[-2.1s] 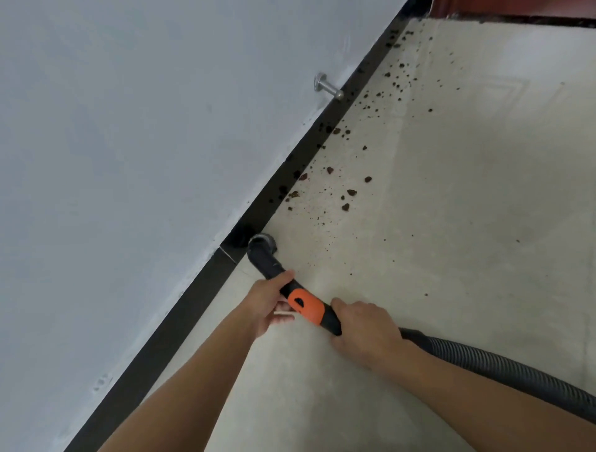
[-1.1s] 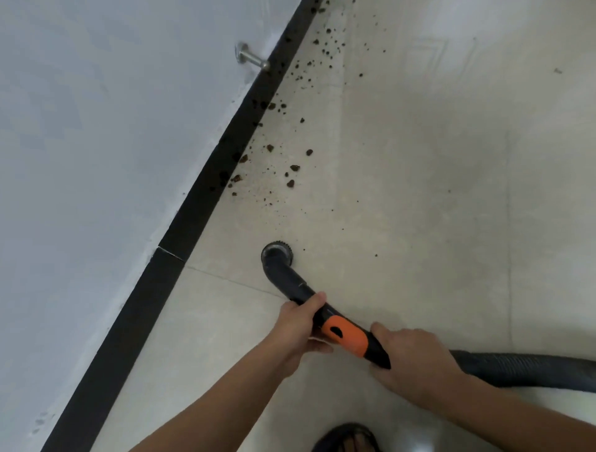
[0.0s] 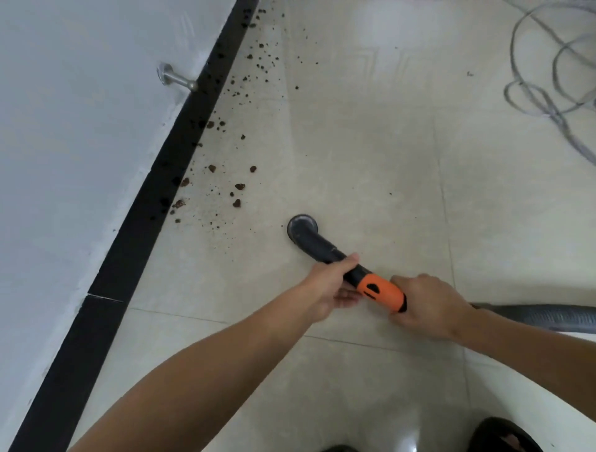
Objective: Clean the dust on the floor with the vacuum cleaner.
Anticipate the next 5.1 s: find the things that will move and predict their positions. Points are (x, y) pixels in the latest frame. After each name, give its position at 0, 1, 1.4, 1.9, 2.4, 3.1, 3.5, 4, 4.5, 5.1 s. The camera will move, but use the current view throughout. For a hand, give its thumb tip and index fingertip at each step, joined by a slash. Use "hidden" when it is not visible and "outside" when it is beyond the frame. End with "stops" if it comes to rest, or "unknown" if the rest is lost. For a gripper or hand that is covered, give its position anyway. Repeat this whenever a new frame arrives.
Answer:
vacuum hose with black and orange handle and brush nozzle: (382, 292) (291, 240) (291, 315) (284, 303) (271, 255) (246, 277) (241, 219) (243, 200) (253, 232) (247, 225)
left hand: (362, 257)/(358, 272) (275, 207)/(271, 219) (260, 283)/(267, 296) (254, 273)/(260, 284) (246, 225)/(251, 239) (213, 252)/(225, 265) (215, 192)/(222, 205) (223, 176)/(225, 186) (230, 204)/(237, 217) (223, 199)/(230, 213)
right hand: (389, 309)/(390, 295) (298, 260)/(304, 250) (299, 322)/(300, 309) (293, 309)/(292, 297) (281, 261)/(283, 249) (257, 279)/(258, 268) (251, 225)/(254, 215) (256, 207)/(258, 201) (264, 239)/(267, 227) (261, 229)/(261, 220)

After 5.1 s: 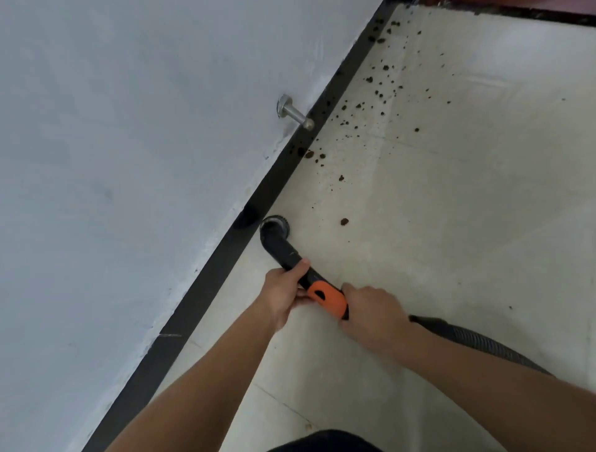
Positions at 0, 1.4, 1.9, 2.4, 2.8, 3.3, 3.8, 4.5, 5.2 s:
vacuum hose with black and orange handle and brush nozzle: (327, 299) (396, 257) (404, 243) (387, 195) (369, 202) (368, 194) (348, 253) (411, 232) (408, 197)
left hand: (309, 264)/(311, 275) (388, 221)/(373, 232) (400, 211)/(387, 227) (379, 164)/(369, 182) (356, 170)/(352, 188) (353, 163)/(350, 178) (328, 226)/(329, 238) (396, 195)/(393, 212) (397, 162)/(393, 176)
right hand: (342, 311)/(343, 296) (409, 274)/(411, 262) (426, 257)/(422, 249) (400, 210)/(403, 203) (383, 213)/(385, 205) (379, 204)/(382, 195) (363, 260)/(361, 247) (419, 242)/(423, 231) (419, 210)/(422, 202)

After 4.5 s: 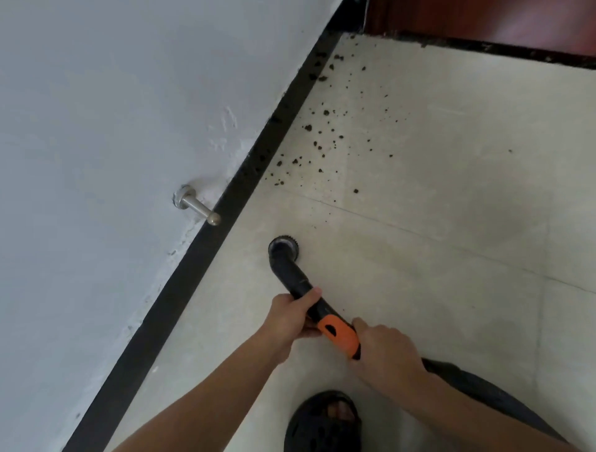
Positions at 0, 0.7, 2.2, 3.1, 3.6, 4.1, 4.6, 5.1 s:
vacuum hose with black and orange handle and brush nozzle: (338, 336) (337, 289) (336, 248) (327, 222) (320, 208) (368, 213) (408, 216) (409, 200)
left hand: (321, 292)/(321, 305) (324, 248)/(322, 261) (326, 211)/(321, 224) (313, 190)/(311, 201) (310, 176)/(303, 190) (361, 179)/(351, 190) (401, 181)/(389, 193) (401, 168)/(387, 180)
right hand: (347, 349)/(353, 330) (348, 307)/(352, 294) (345, 265)/(348, 256) (336, 235)/(338, 227) (333, 221)/(334, 215) (376, 228)/(380, 221) (414, 232)/(419, 225) (415, 220)/(416, 213)

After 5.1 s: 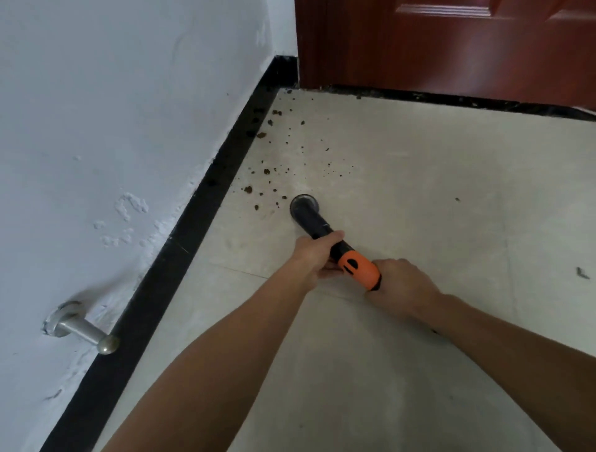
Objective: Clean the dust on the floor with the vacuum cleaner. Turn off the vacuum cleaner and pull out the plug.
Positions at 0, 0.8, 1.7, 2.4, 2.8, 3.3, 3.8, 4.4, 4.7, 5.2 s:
vacuum hose with black and orange handle and brush nozzle: (359, 270) (382, 259) (493, 273) (301, 244) (332, 287) (351, 323) hidden hidden hidden hidden
left hand: (345, 235)/(334, 245) (369, 221)/(357, 237) (492, 233)/(473, 241) (285, 217)/(281, 234) (313, 253)/(310, 267) (262, 394)/(264, 409) unknown
right hand: (369, 294)/(369, 284) (388, 271)/(394, 265) (493, 291)/(500, 289) (316, 252)/(318, 247) (343, 296)/(347, 281) (416, 365)/(407, 342) unknown

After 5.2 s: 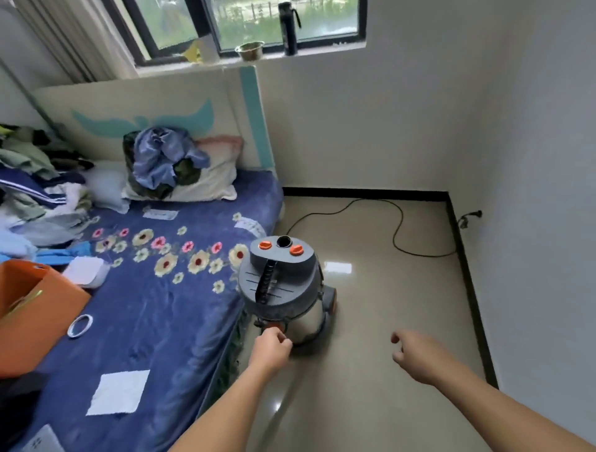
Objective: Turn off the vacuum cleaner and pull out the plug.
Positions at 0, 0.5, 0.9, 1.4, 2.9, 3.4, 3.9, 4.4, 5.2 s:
vacuum hose with black and orange handle and brush nozzle: (248, 405) (248, 405) (248, 405) (248, 405) (248, 405) (248, 405) (248, 405) (248, 405) outside
grey vacuum cleaner canister with orange knobs: (284, 284) (284, 284) (287, 285) (284, 291) outside outside outside hidden hidden
left hand: (287, 341)/(289, 345) (268, 286)/(264, 287) (271, 271)/(260, 270) (271, 288)/(266, 281) outside outside unknown
right hand: (394, 349)/(392, 338) (320, 257)/(321, 258) (289, 231)/(296, 231) (286, 249)/(288, 244) outside/(242, 447) outside unknown

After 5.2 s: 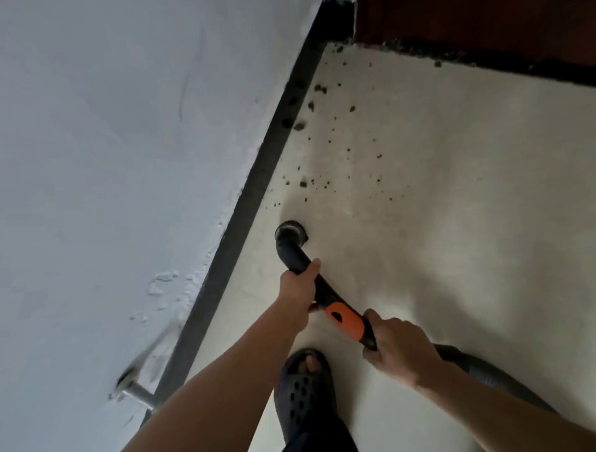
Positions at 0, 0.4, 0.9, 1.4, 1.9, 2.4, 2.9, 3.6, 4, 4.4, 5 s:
vacuum hose with black and orange handle and brush nozzle: (345, 320) (323, 253) (326, 275) (332, 273) (327, 258) (360, 270) (409, 281) (374, 305) (473, 257) (460, 243) (491, 149)
left hand: (319, 263)/(314, 277) (304, 201)/(299, 212) (298, 228)/(299, 241) (312, 225)/(311, 238) (305, 218)/(304, 232) (345, 227)/(341, 241) (405, 232)/(394, 243) (362, 261)/(358, 272) (481, 205)/(463, 216) (468, 196)/(449, 206) (492, 102)/(476, 121)
right hand: (363, 341)/(365, 321) (334, 274)/(339, 258) (345, 290)/(347, 273) (351, 293)/(354, 276) (347, 278)/(350, 260) (378, 294)/(383, 280) (420, 302)/(431, 295) (393, 327)/(396, 315) (473, 288)/(480, 281) (464, 276)/(469, 268) (498, 183)/(503, 171)

